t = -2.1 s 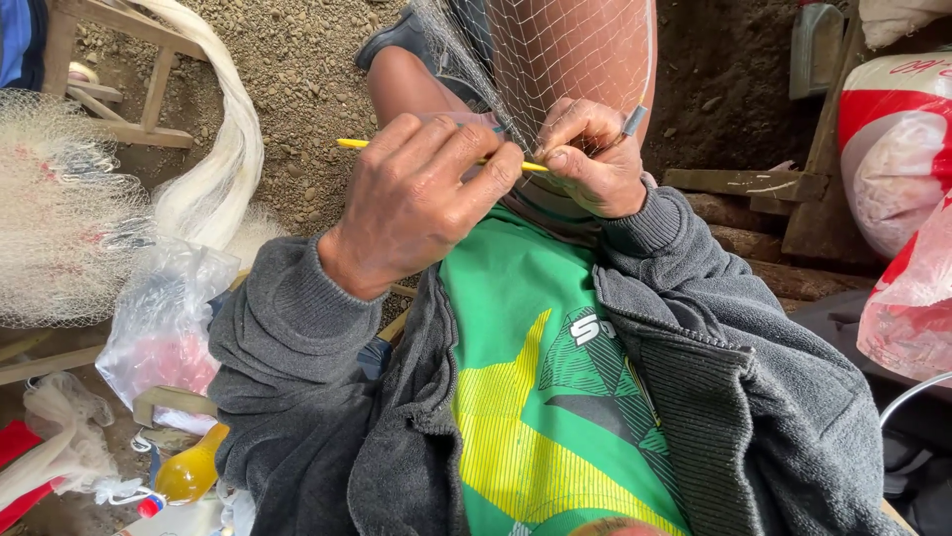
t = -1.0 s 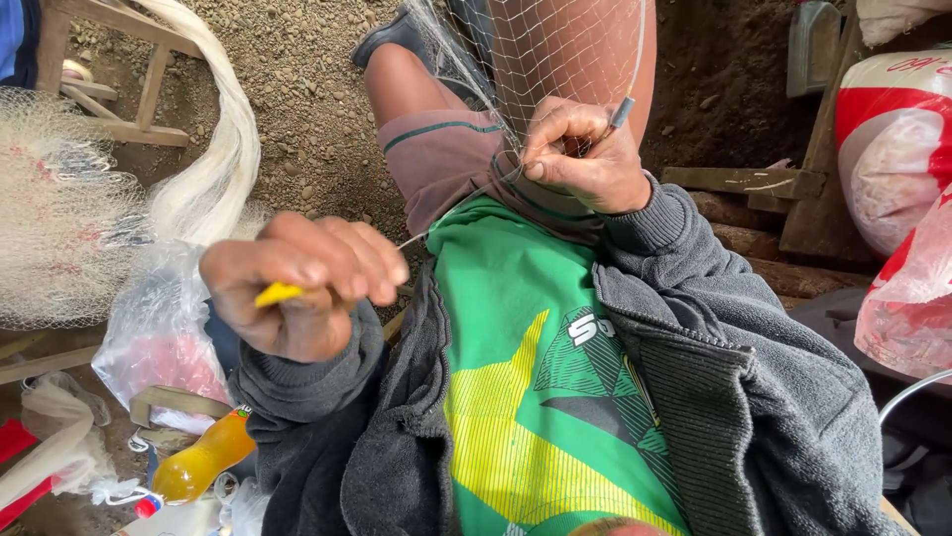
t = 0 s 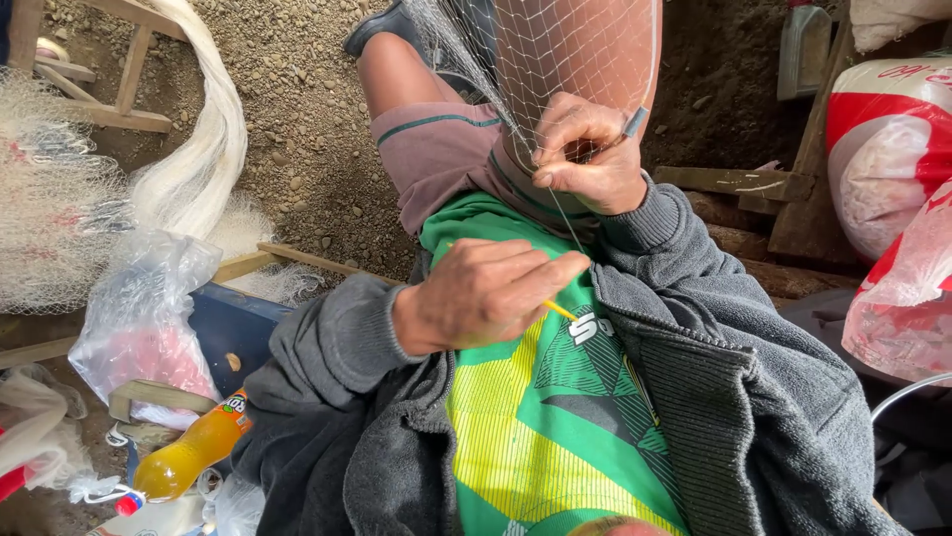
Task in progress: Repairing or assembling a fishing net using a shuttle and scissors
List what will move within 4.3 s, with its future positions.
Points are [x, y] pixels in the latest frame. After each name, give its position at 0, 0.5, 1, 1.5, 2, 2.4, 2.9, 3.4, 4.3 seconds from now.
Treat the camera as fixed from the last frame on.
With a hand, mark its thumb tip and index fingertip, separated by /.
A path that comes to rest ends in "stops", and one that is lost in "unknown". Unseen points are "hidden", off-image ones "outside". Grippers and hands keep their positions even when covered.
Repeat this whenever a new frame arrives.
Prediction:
yellow netting shuttle: [533, 296] [548, 254] [539, 254] [530, 254] [514, 370] [575, 414] [584, 378] stops
pink-handled scissors: hidden hidden hidden hidden [497, 125] [497, 125] [540, 135] [536, 147] [449, 142]
fishing net with weighted line: [550, 67] [553, 69] [557, 60] [561, 60] [604, 73] [637, 110] [702, 109] [685, 40] [610, 13]
left hand: [559, 288]/[581, 260] [591, 254]/[606, 237] [583, 244]/[608, 229] [564, 265]/[570, 215] [553, 361]/[581, 347] [605, 459]/[630, 418] [515, 126]/[531, 123] [546, 145]/[539, 145] [467, 174]/[463, 136]
right hand: [528, 175]/[539, 159] [530, 172]/[542, 166] [555, 154]/[554, 149] [578, 128]/[564, 133] [658, 116]/[648, 123] [724, 141]/[712, 138] [749, 166]/[754, 160] [771, 124]/[759, 127] [680, 73]/[674, 82]

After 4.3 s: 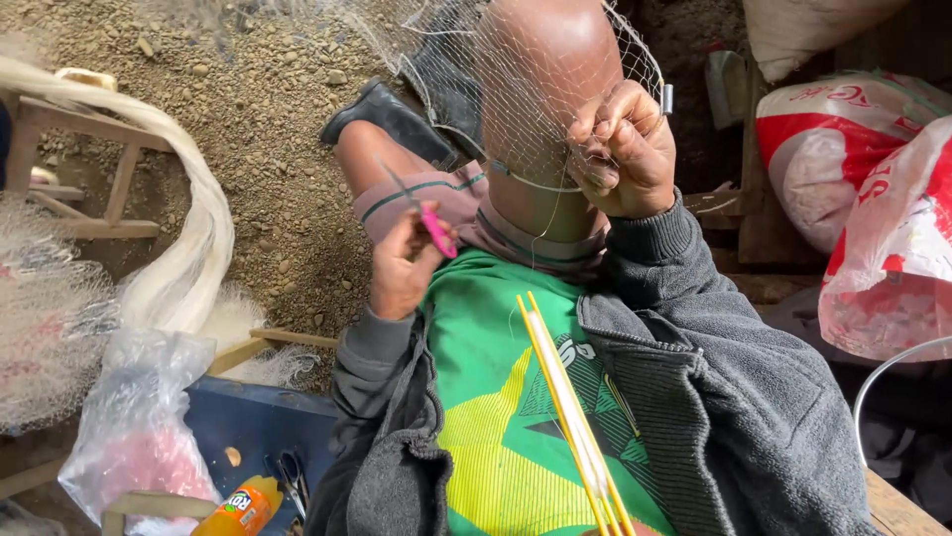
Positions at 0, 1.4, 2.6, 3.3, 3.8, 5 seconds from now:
pink-handled scissors: [422, 213] [490, 185] [488, 188] [485, 183] [479, 179] [386, 127]
fishing net with weighted line: [543, 89] [511, 98] [514, 95] [513, 102] [512, 98] [523, 97]
left hand: [443, 239]/[435, 205] [478, 191]/[474, 165] [478, 196]/[460, 168] [470, 188]/[457, 163] [461, 189]/[456, 162] [392, 152]/[416, 124]
right hand: [612, 129]/[609, 137] [571, 149]/[564, 154] [562, 150]/[550, 154] [560, 154]/[541, 158] [558, 160]/[537, 160] [647, 80]/[631, 92]

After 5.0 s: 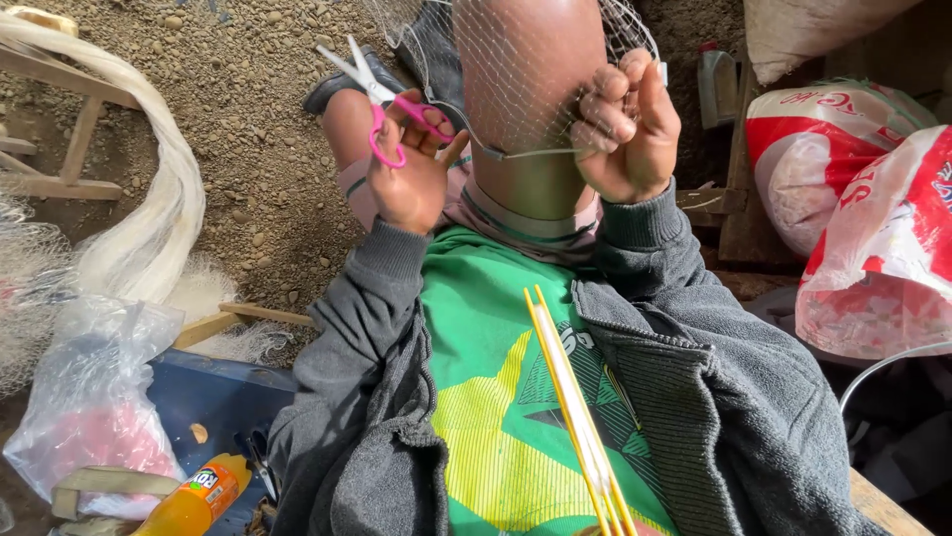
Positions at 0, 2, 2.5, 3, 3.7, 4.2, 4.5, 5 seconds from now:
pink-handled scissors: [382, 98] [289, 229] [306, 222] [362, 201] [446, 172] [328, 151] [391, 149] [405, 128]
fishing net with weighted line: [528, 77] [451, 137] [487, 131] [500, 115] [474, 76] outside outside outside
left hand: [387, 125]/[413, 98] [289, 282]/[322, 227] [310, 281]/[345, 225] [369, 279]/[401, 218] [456, 251]/[489, 178] [327, 168]/[356, 139] [389, 157]/[414, 144] [426, 139]/[431, 132]

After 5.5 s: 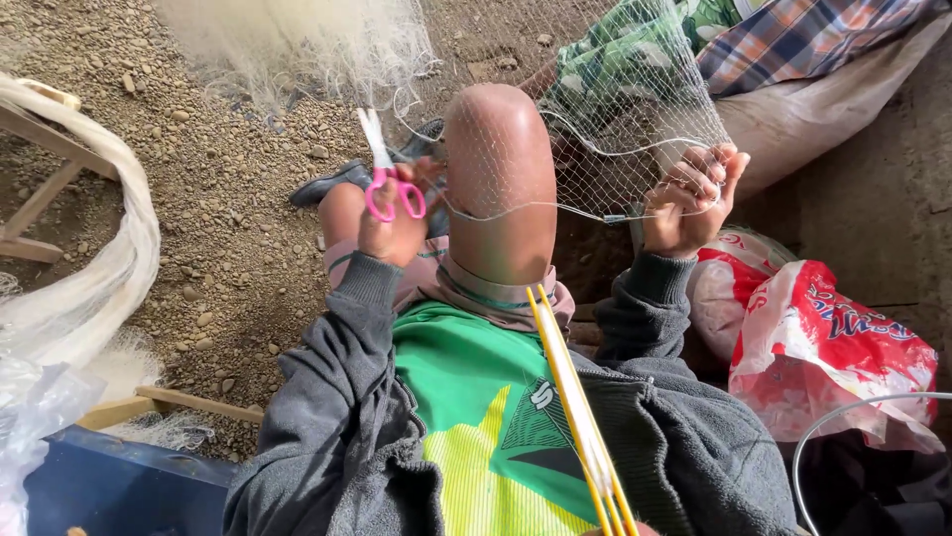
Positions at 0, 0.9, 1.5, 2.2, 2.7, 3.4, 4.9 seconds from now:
pink-handled scissors: [384, 167] [255, 331] [277, 339] [334, 287] [446, 268] hidden hidden
fishing net with weighted line: [602, 119] [415, 190] [411, 192] [425, 152] [498, 130] [523, 112] [448, 100]
left hand: [390, 179]/[408, 175] [264, 371]/[284, 340] [298, 397]/[312, 358] [350, 312]/[360, 296] [442, 283]/[441, 276] [480, 259]/[475, 242] [405, 223]/[446, 241]
right hand: [742, 159]/[734, 151] [573, 173]/[568, 186] [524, 234]/[525, 249] [503, 117]/[497, 117] [595, 103]/[586, 103] [609, 109]/[602, 115] [461, 159]/[451, 151]

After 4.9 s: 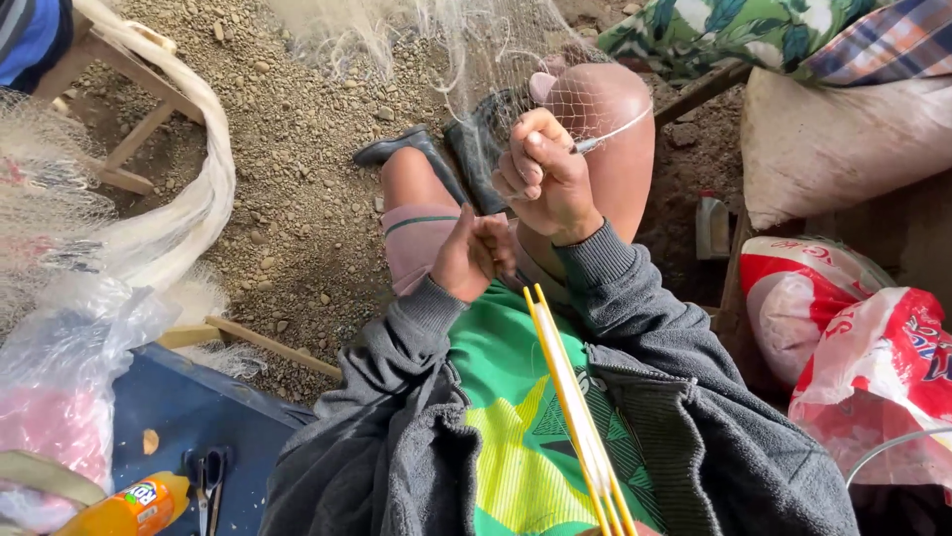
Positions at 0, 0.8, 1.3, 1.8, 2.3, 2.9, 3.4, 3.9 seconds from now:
yellow netting shuttle: [580, 417] [580, 417] [580, 417] [580, 417] [580, 417] [510, 240] [459, 134] [469, 125]
fishing net with weighted line: [528, 74] [481, 87] [465, 99] [471, 90] [536, 79] [519, 97] [517, 79] [525, 70]
left hand: [462, 199]/[501, 222] [387, 184]/[417, 130] [353, 184]/[354, 181] [382, 162]/[388, 163] [472, 235]/[485, 224] [482, 198]/[453, 199] [449, 141]/[454, 122] [486, 129]/[472, 79]
right hand: [532, 140]/[522, 130] [485, 116]/[489, 112] [480, 108]/[465, 110] [508, 105]/[499, 112] [549, 107]/[534, 113] [548, 116]/[535, 121] [545, 122]/[532, 127] [541, 124]/[526, 129]

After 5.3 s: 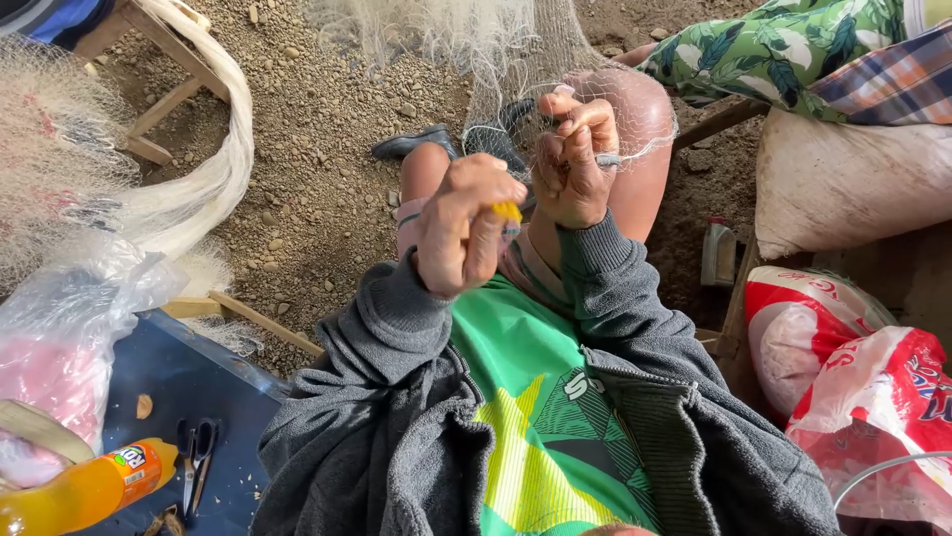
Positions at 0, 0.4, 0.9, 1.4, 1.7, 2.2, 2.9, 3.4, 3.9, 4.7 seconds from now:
yellow netting shuttle: [503, 213] [484, 132] [486, 179] [471, 187] [469, 178] [494, 168] [511, 192] [499, 179] [507, 193] [495, 272]
fishing net with weighted line: [550, 82] [572, 74] [546, 83] [534, 86] [537, 80] [542, 72] [547, 78] [555, 87] [556, 89] [559, 95]
left hand: [494, 216]/[509, 198] [515, 122]/[503, 71] [516, 167]/[516, 161] [505, 176]/[513, 176] [506, 165]/[514, 164] [531, 157]/[543, 163] [540, 181]/[547, 178] [538, 175]/[549, 175] [543, 183]/[553, 183] [528, 256]/[540, 214]
right hand: [579, 128]/[568, 137] [578, 134]/[565, 143] [563, 129]/[552, 136] [547, 128]/[510, 120] [545, 109]/[537, 111] [585, 90]/[575, 100] [549, 114]/[547, 116] [576, 110]/[578, 116] [568, 124]/[581, 120] [567, 129]/[583, 120]

